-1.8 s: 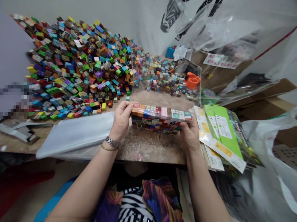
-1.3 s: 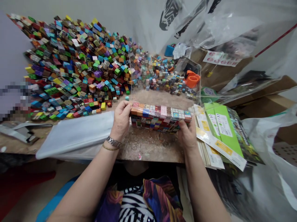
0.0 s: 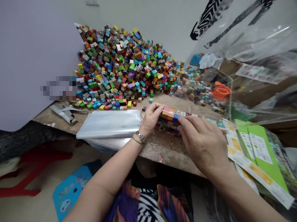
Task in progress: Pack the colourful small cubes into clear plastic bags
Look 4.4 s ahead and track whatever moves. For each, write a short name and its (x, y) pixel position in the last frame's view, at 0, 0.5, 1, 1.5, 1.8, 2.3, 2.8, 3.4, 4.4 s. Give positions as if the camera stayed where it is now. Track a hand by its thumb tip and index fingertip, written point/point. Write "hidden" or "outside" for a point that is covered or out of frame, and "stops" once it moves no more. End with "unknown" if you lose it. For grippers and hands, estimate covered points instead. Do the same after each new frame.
clear plastic bag: (197, 94) (193, 94) (193, 94) (198, 97) (199, 96) (199, 97) (199, 97) (197, 95) (199, 83)
block of stacked colourful cubes: (182, 122) (178, 122) (188, 125) (191, 126) (190, 124) (191, 125) (191, 125) (182, 124) (183, 125)
left hand: (163, 106)/(163, 110) (164, 107)/(162, 110) (164, 107)/(164, 103) (169, 118)/(168, 104) (168, 113)/(167, 103) (169, 120)/(167, 103) (167, 117)/(167, 105) stops
right hand: (182, 126)/(179, 119) (175, 125)/(174, 120) (228, 134)/(285, 119) (206, 128)/(217, 118) (207, 127)/(216, 119) unknown

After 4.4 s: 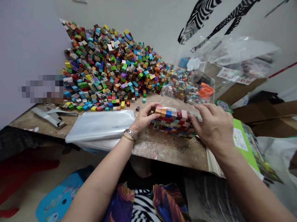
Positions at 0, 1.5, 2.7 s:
clear plastic bag: (188, 83) (195, 81) (189, 94)
left hand: (160, 115)/(160, 104) (160, 113)/(158, 102) (160, 108)/(159, 101)
right hand: (190, 115)/(192, 106) (213, 109)/(214, 112) (213, 101)/(212, 103)

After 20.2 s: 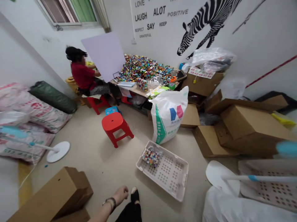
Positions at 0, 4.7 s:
left hand: (129, 197)/(127, 193) (128, 99)/(128, 101)

